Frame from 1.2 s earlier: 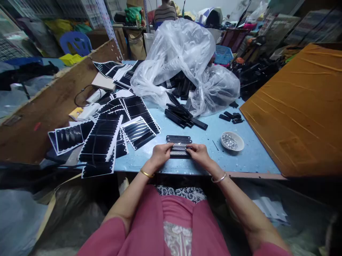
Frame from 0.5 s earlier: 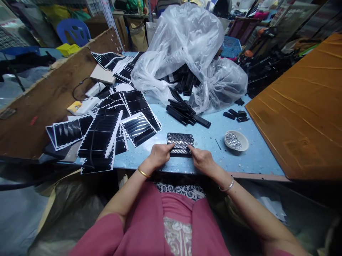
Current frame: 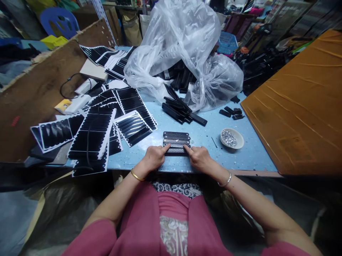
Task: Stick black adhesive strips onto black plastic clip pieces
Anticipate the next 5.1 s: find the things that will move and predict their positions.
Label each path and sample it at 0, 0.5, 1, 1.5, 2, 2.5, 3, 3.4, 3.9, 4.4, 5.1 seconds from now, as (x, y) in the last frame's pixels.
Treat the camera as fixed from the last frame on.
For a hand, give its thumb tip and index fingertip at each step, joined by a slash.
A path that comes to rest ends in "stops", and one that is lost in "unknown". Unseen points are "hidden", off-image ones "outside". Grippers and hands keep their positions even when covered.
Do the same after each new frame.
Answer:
left hand: (161, 152)/(169, 145) (161, 153)/(169, 145) (156, 153)/(166, 145) (156, 153)/(166, 145) (157, 150)/(166, 146) (163, 146)/(166, 145) (166, 145)/(164, 145) (166, 141)/(163, 145) (166, 143)/(165, 144) stops

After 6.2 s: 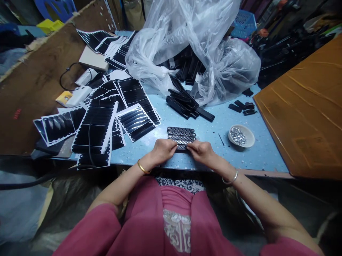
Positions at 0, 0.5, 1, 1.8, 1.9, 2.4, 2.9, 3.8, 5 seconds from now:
left hand: (177, 146)/(176, 150) (175, 149)/(174, 148) (171, 153)/(175, 147) (170, 153)/(176, 147) (170, 153)/(176, 147) (170, 154)/(176, 147) (161, 153)/(170, 147) (166, 151)/(169, 149) (169, 147)/(169, 147)
right hand: (188, 146)/(186, 148) (190, 149)/(186, 146) (194, 155)/(186, 147) (205, 156)/(194, 148) (208, 157)/(194, 148) (202, 154)/(192, 150) (206, 156)/(194, 150) (197, 154)/(192, 151) (194, 146)/(196, 150)

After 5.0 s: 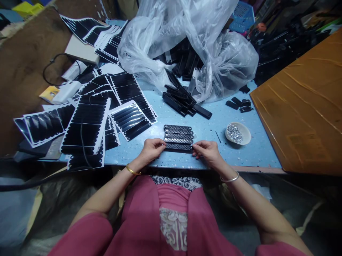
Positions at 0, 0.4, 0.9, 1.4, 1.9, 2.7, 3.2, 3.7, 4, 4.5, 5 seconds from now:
left hand: (166, 146)/(166, 147) (165, 146)/(166, 147) (166, 146)/(166, 147) (166, 146)/(166, 147) (166, 146)/(166, 147) (165, 146)/(166, 147) (163, 147)/(168, 146) (164, 147)/(167, 146) (164, 145)/(167, 147) (165, 143)/(167, 145) (159, 154)/(167, 146)
right hand: (191, 145)/(193, 148) (192, 151)/(190, 150) (192, 148)/(190, 150) (193, 147)/(191, 150) (195, 148)/(191, 147) (202, 157)/(190, 149) (201, 157)/(190, 150) stops

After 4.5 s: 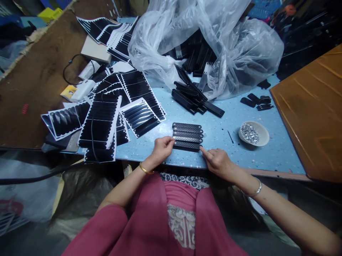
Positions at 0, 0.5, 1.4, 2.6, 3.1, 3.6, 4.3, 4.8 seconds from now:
white backing sheet with spaced black strips: (140, 117) (140, 117) (140, 117) (140, 117) (140, 117) (138, 128) (141, 137) (140, 138)
left hand: (173, 141)/(176, 143) (167, 151)/(175, 143) (171, 145)/(174, 148) (169, 138)/(167, 128) (176, 132)/(172, 121) (151, 149)/(149, 138) (132, 165)/(133, 159) (132, 163)/(130, 154)
right hand: (209, 157)/(199, 148) (208, 157)/(199, 149) (202, 154)/(198, 149) (209, 135)/(206, 131) (201, 125)/(196, 123) (171, 158)/(164, 153) (157, 159)/(155, 157) (158, 159)/(153, 159)

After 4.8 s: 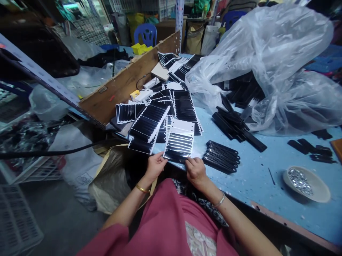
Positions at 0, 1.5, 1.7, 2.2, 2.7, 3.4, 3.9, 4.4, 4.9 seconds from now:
white backing sheet with spaced black strips: (180, 142) (179, 149) (180, 148) (181, 149) (181, 147) (182, 146) (184, 146) (184, 146) (189, 153)
black adhesive strip: hidden hidden hidden (178, 169) (179, 167) (180, 166) (180, 167) (191, 164) (219, 167)
left hand: (168, 160)/(166, 152) (171, 143)/(169, 144) (166, 145)/(166, 143) (171, 165)/(169, 167) (174, 163)/(172, 167) (174, 164)/(174, 166) (177, 162)/(174, 167) (175, 162)/(171, 166) (183, 169)/(181, 163)
right hand: (189, 167)/(185, 164) (195, 133)/(192, 131) (179, 161)/(180, 155) (185, 163)/(184, 159) (179, 171)/(179, 165) (182, 169)/(180, 166) (173, 168)/(174, 165) (196, 162)/(196, 158) (228, 168)/(226, 164)

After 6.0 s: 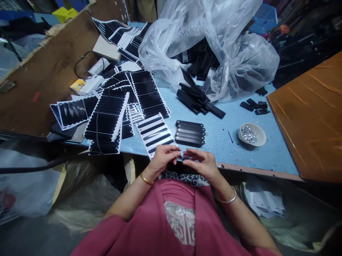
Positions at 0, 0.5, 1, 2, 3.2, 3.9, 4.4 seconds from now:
black adhesive strip: (185, 156) (189, 152) (189, 143) (186, 143) stops
left hand: (182, 153)/(182, 152) (182, 153)/(181, 149) (177, 143)/(178, 140) (179, 145)/(180, 141) (179, 144)/(180, 141) (181, 140)/(180, 142) (181, 139)/(180, 142)
right hand: (183, 162)/(184, 151) (193, 155)/(190, 154) (203, 146)/(199, 144) (194, 146)/(191, 145) (192, 145)/(192, 147) (194, 145)/(191, 142) (195, 146)/(192, 143)

